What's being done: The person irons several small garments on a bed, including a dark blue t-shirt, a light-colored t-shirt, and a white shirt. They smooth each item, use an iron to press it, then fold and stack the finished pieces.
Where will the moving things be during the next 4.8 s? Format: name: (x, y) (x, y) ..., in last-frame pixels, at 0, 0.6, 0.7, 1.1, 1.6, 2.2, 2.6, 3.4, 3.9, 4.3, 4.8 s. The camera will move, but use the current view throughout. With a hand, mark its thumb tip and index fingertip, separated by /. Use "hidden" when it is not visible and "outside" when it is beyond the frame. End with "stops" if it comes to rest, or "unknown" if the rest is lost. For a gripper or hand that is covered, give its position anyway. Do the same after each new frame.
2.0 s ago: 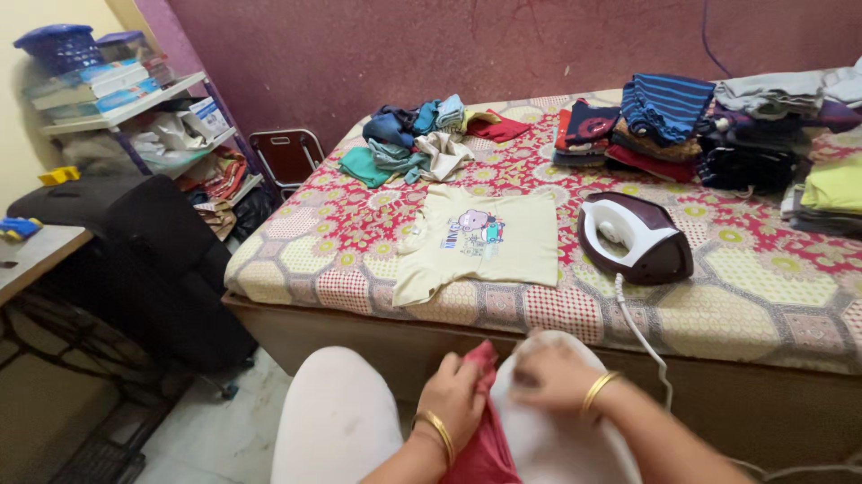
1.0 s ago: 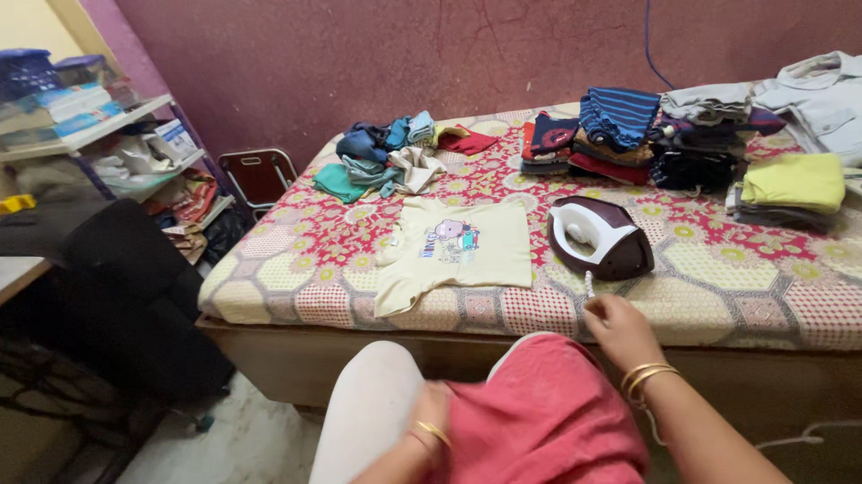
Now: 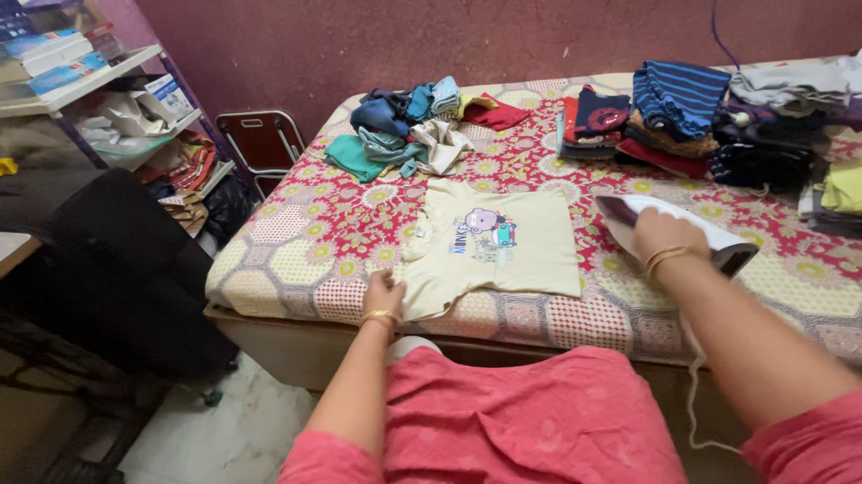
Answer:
white and maroon iron: (673, 235) (584, 280) (569, 281) (520, 289) (566, 286) (445, 262) (555, 266) (454, 209) (565, 217) (549, 203) (521, 227)
cream monkey-print t-shirt: (494, 243) (481, 240) (479, 237) (478, 239) (478, 238) (491, 218) (479, 234) (474, 241) (486, 244) (485, 241) (483, 251)
left hand: (404, 283)/(389, 271) (422, 292)/(426, 267) (418, 292)/(423, 265) (418, 282)/(410, 270) (421, 286)/(406, 273) (345, 256)/(349, 248) (439, 263)/(440, 246) (427, 267)/(423, 251) stops
right hand: (639, 232)/(650, 227) (585, 267)/(591, 251) (575, 266)/(581, 253) (523, 276)/(532, 262) (569, 271)/(577, 260) (445, 243)/(452, 239) (557, 242)/(566, 237) (460, 184)/(463, 181) (580, 185)/(585, 185) (548, 187)/(552, 179) (521, 212)/(523, 205)

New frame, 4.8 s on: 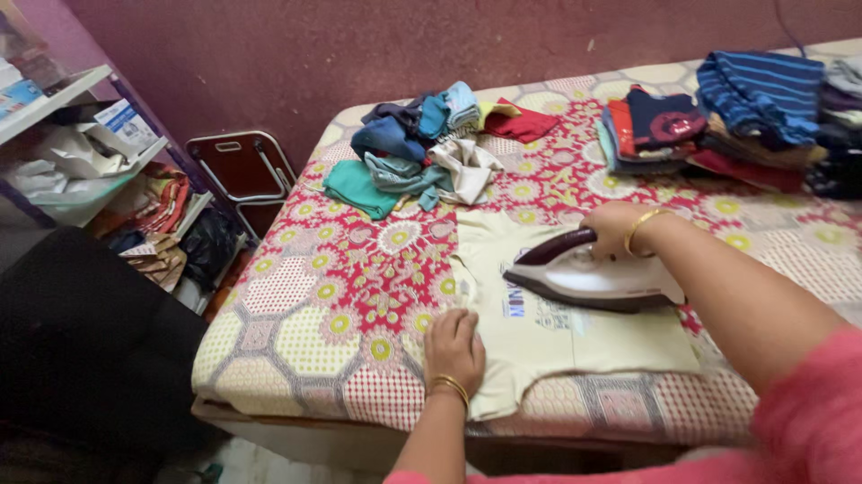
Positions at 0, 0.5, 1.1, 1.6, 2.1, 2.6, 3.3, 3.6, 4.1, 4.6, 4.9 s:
white and maroon iron: (590, 272) (733, 329) (802, 286) (802, 286) (802, 286) (802, 286) (802, 286) (802, 286) (802, 286) (815, 272) (689, 314)
cream monkey-print t-shirt: (563, 319) (575, 311) (577, 313) (569, 294) (656, 380) (585, 309) (576, 289) (578, 283) (601, 319) stops
left hand: (477, 338)/(473, 316) (459, 350)/(461, 327) (452, 354)/(464, 333) (453, 316)/(459, 306) (467, 222)/(465, 216) (468, 232)/(470, 227) (537, 251)/(523, 231) (530, 242)/(512, 216) (516, 258)/(479, 224) outside/(458, 419) outside/(450, 456)
right hand: (597, 259)/(594, 248) (762, 305)/(764, 294) (674, 356)/(674, 307) (687, 292)/(679, 276) (792, 230)/(777, 210) (662, 234)/(653, 225) (598, 254)/(601, 237) (596, 248)/(617, 220) (658, 357)/(666, 308) (773, 275)/(776, 270) (699, 297)/(699, 275)

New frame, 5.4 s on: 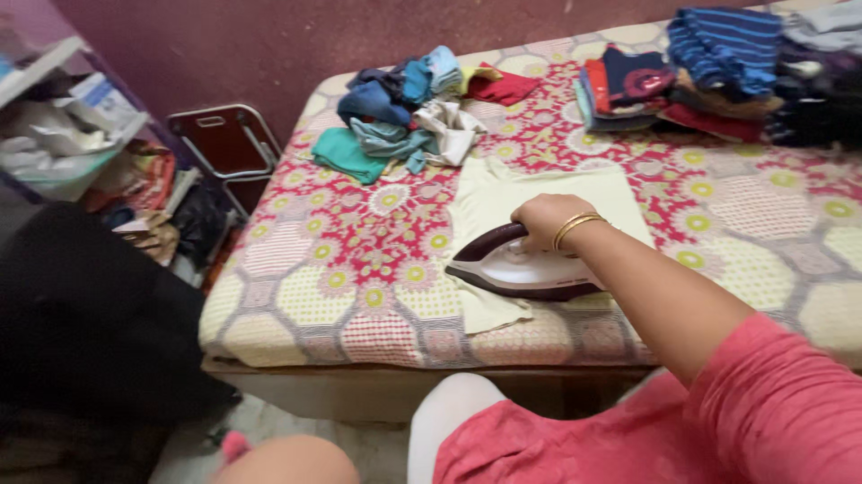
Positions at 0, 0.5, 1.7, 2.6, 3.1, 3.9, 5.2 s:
white and maroon iron: (525, 263) (624, 260) (620, 185) (491, 203) (500, 219) (616, 182) (775, 222)
cream monkey-print t-shirt: (552, 188) (552, 188) (541, 233) (521, 254) (523, 266) (538, 234) (542, 237)
left hand: (445, 370)/(406, 328) (423, 266)/(377, 220) (441, 275)/(441, 257) (442, 276)/(441, 258) (445, 278)/(431, 263) (443, 274)/(438, 270) (448, 290)/(434, 295)
right hand: (524, 254)/(526, 236) (627, 241)/(636, 228) (638, 150)/(637, 147) (494, 173)/(489, 172) (492, 203)/(499, 189) (633, 146)/(635, 144) (787, 193)/(783, 193)

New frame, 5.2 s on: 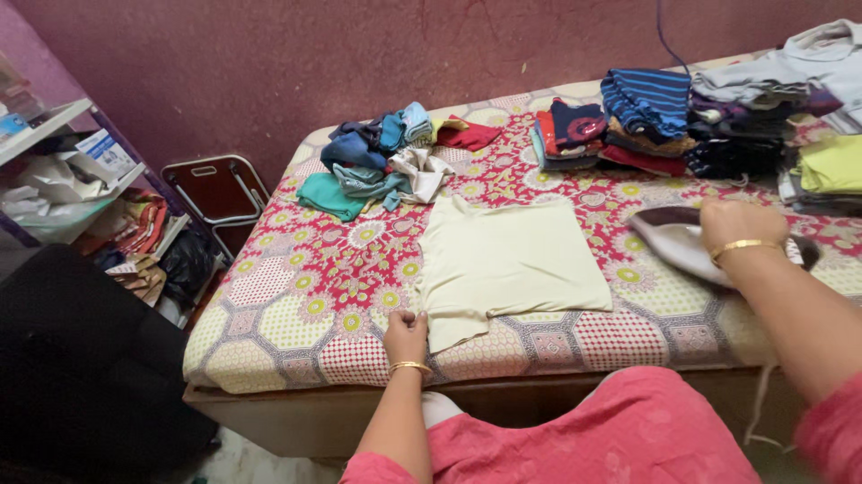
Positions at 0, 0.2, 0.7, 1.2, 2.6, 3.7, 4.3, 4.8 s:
white and maroon iron: (714, 245) (737, 234) (703, 252) stops
cream monkey-print t-shirt: (509, 262) (507, 260) (500, 264) (501, 238) (516, 288) (520, 293) (524, 301) (523, 300)
left hand: (424, 314)/(412, 319) (425, 313)/(411, 316) (428, 315)/(414, 322) (414, 224)/(413, 219) (441, 333)/(444, 305) (464, 253)/(432, 238) (446, 256)/(439, 250) (451, 332)/(450, 324)
right hand: (713, 218)/(711, 218) (710, 241)/(711, 233) (581, 303)/(577, 292) (575, 239)/(575, 232) (599, 292)/(596, 281) (553, 252)/(560, 229) (592, 257)/(589, 248) (605, 288)/(598, 280)

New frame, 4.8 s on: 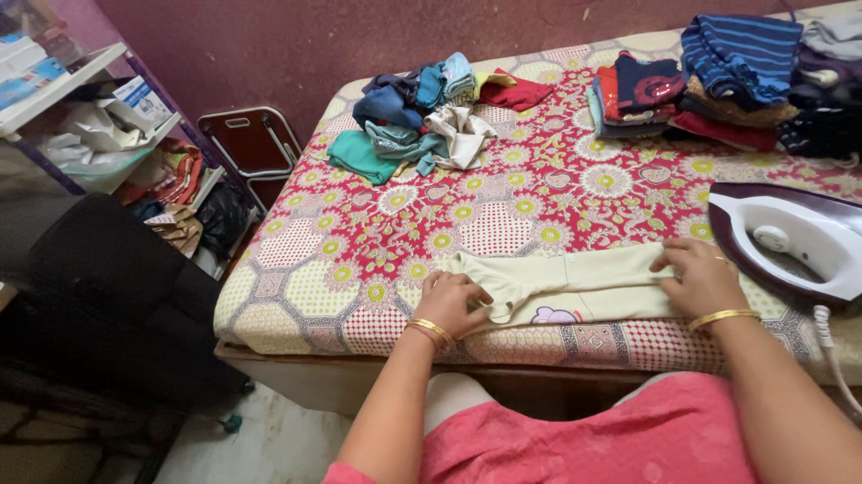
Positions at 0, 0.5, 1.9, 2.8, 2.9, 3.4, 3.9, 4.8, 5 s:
cream monkey-print t-shirt: (566, 286) (557, 291) (503, 288) (500, 275) (501, 286) (510, 283) (586, 185) (651, 68) (651, 68)
left hand: (484, 315)/(482, 305) (511, 286)/(474, 258) (482, 289)/(470, 249) (513, 280)/(510, 268) (503, 289)/(486, 264) (491, 279)/(467, 253) (498, 245)/(475, 221) (496, 228)/(479, 207) (496, 228)/(479, 208)
right hand: (662, 279)/(654, 270) (601, 273)/(620, 243) (535, 317)/(537, 264) (513, 309)/(507, 276) (520, 300)/(527, 266) (524, 270)/(533, 260) (593, 154)/(580, 141) (531, 170)/(529, 157) (473, 190)/(466, 178)

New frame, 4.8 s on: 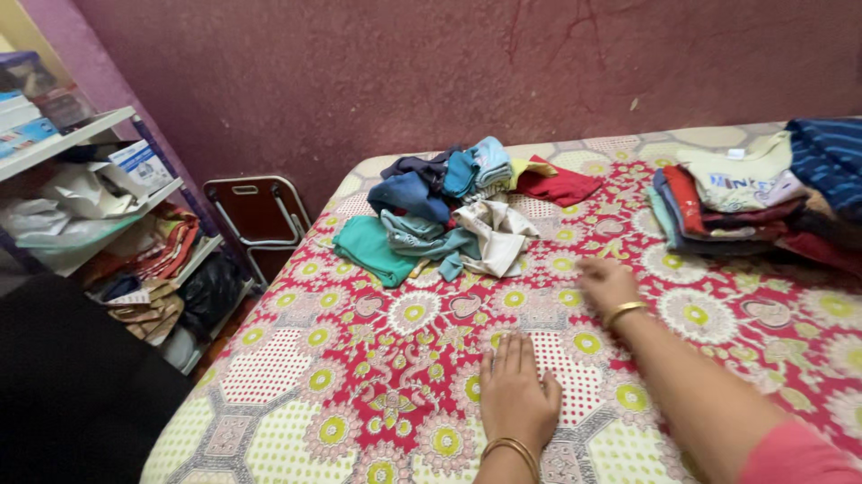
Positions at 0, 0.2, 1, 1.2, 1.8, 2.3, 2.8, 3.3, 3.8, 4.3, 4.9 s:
small white shirt: (496, 237) (496, 237) (548, 315) (577, 359) outside (673, 476) outside outside outside outside (692, 417)
left hand: (548, 373)/(522, 336) (549, 374)/(523, 339) (556, 414)/(525, 368) (566, 458)/(535, 403) (575, 454)/(562, 435) (553, 457)/(548, 429) (636, 474)/(609, 400) (704, 441)/(703, 426) (705, 342)/(704, 318) (623, 269)/(624, 274) (493, 202)/(509, 214)
right hand: (580, 280)/(577, 263) (509, 301)/(500, 285) (613, 383)/(607, 370) (641, 431)/(632, 413) outside outside/(611, 481) (719, 445)/(699, 427) (751, 444)/(749, 406) (786, 443)/(739, 334) (754, 429)/(719, 389) (854, 302)/(837, 298)

